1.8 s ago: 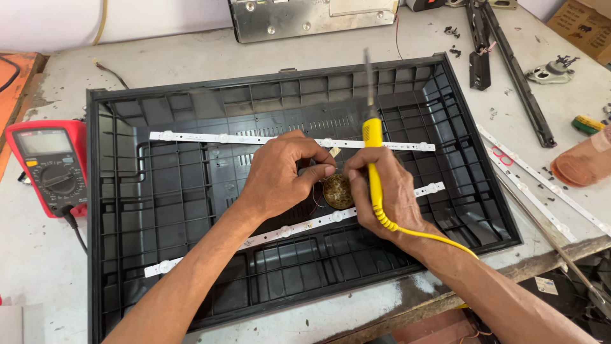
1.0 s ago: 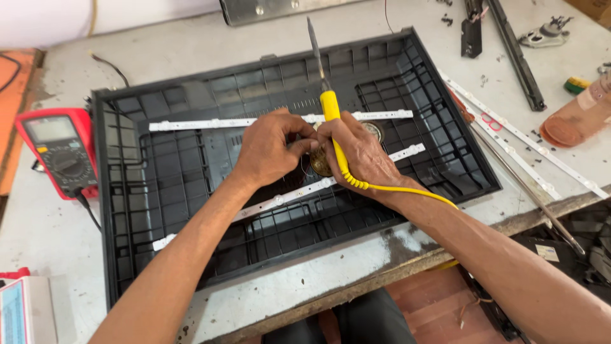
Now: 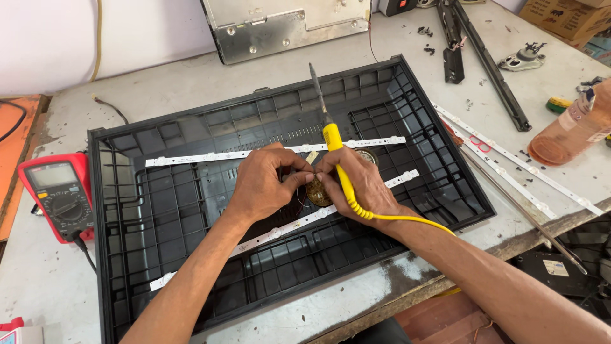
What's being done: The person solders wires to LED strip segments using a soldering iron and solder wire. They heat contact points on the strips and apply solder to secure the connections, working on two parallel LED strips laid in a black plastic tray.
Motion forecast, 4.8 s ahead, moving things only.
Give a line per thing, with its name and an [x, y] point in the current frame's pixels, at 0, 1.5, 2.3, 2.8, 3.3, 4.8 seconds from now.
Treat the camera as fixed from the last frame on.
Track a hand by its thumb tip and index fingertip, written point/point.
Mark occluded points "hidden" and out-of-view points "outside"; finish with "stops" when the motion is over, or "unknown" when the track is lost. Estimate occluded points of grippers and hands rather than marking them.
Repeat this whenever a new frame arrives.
yellow soldering iron: [333, 141] [332, 141] [330, 145] [355, 138] [346, 143] [351, 144]
right hand: [322, 177]/[329, 165] [326, 176]/[329, 167] [323, 182]/[329, 168] [327, 176]/[343, 163] [321, 179]/[335, 167] [324, 177]/[337, 168]

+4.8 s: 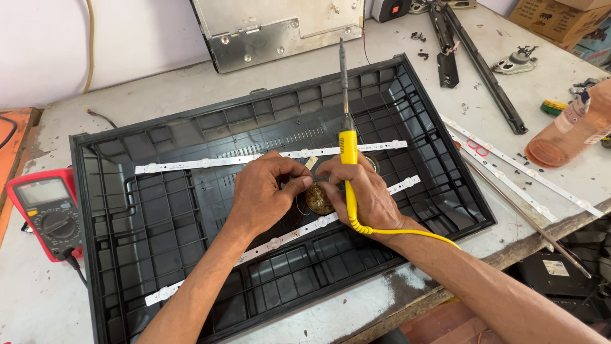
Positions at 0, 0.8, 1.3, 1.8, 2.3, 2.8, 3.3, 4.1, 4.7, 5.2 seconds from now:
white LED strip: [288, 237] [288, 237] [288, 237] [288, 237] [288, 237] [288, 237] [291, 242] [289, 250] stops

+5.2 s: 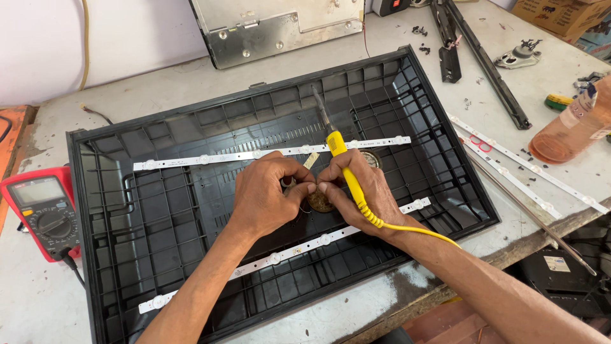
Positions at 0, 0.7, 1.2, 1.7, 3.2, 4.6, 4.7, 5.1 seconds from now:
yellow soldering iron: [338, 148] [346, 153] [341, 154] [334, 148] [331, 151] [356, 136] [365, 129] [363, 148]
round tin of brown flux: [320, 199] [320, 199] [320, 199] [320, 199] [320, 199] [338, 185] stops
right hand: [323, 186]/[336, 172] [319, 187]/[338, 179] [320, 191]/[335, 186] [321, 186]/[332, 175] [326, 190]/[331, 179] [341, 180]/[345, 161] [341, 176]/[353, 154] [341, 209]/[348, 167]

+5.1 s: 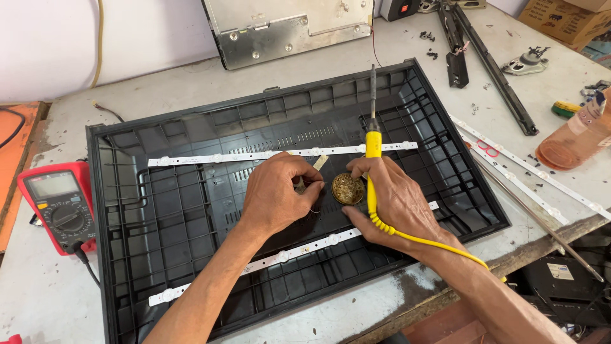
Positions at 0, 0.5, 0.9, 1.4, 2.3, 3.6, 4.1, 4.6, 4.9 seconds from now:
yellow soldering iron: [373, 150] [365, 150] [363, 153] [362, 156] [390, 150] [394, 237] [378, 245] [374, 241] [374, 240]
thin red and white wires: [314, 202] [315, 202] [314, 203] [313, 203] [310, 196] [285, 195] stops
round tin of brown flux: [347, 188] [344, 187] [338, 191] [335, 195] stops
left hand: [319, 189]/[315, 185] [320, 190]/[316, 185] [320, 188]/[314, 184] [320, 188]/[313, 184] [314, 181]/[310, 181] [296, 166]/[294, 168] stops
right hand: [349, 210]/[358, 169] [345, 208]/[352, 168] [335, 211]/[351, 174] [331, 217]/[353, 179] [374, 172]/[376, 137] [440, 248]/[391, 231] [415, 254]/[374, 244] [410, 252]/[370, 241] [411, 251]/[368, 240]

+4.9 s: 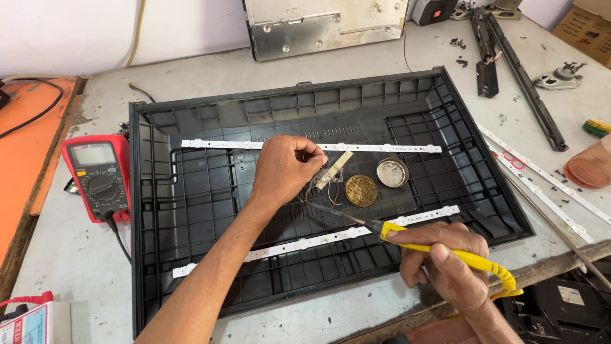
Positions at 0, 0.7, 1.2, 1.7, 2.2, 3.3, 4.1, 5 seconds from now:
yellow soldering iron: [399, 233] [420, 209] [414, 206] [412, 206] [412, 206] [413, 205] [414, 205] [436, 196]
thin red and white wires: [308, 188] [318, 177] [320, 172] [321, 173] [320, 173] [322, 173] [323, 173] [314, 176]
right hand: [437, 246]/[393, 233] [458, 218]/[420, 198] [450, 210]/[413, 193] [448, 211]/[411, 194] [445, 211]/[410, 195] [449, 212]/[412, 195] [449, 212]/[412, 196] [475, 202]/[432, 184]

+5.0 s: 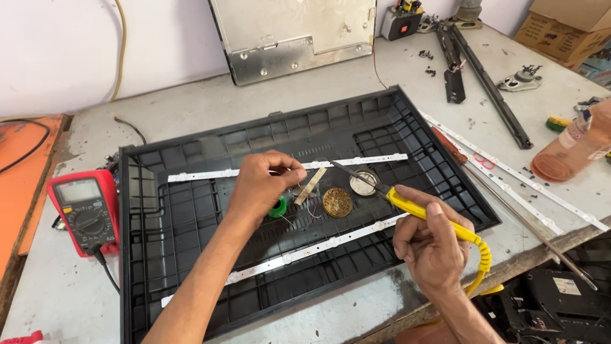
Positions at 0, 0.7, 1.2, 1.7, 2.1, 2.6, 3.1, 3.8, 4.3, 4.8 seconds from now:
yellow soldering iron: [404, 202] [398, 180] [380, 150] [373, 158] [370, 163] [367, 167] [366, 175] [354, 179] stops
left hand: [303, 174]/[302, 171] [287, 168]/[288, 168] [286, 171]/[286, 168] [289, 165]/[289, 167] [284, 170]/[287, 171] [275, 178]/[288, 170] [276, 177]/[287, 170] stops
right hand: [438, 205]/[400, 190] [428, 174]/[390, 171] [409, 143]/[374, 132] [408, 153]/[365, 141] [405, 152]/[364, 149] [408, 152]/[358, 154] [385, 157]/[355, 163] [367, 165]/[343, 171] [363, 168]/[340, 170] [361, 169]/[337, 172]

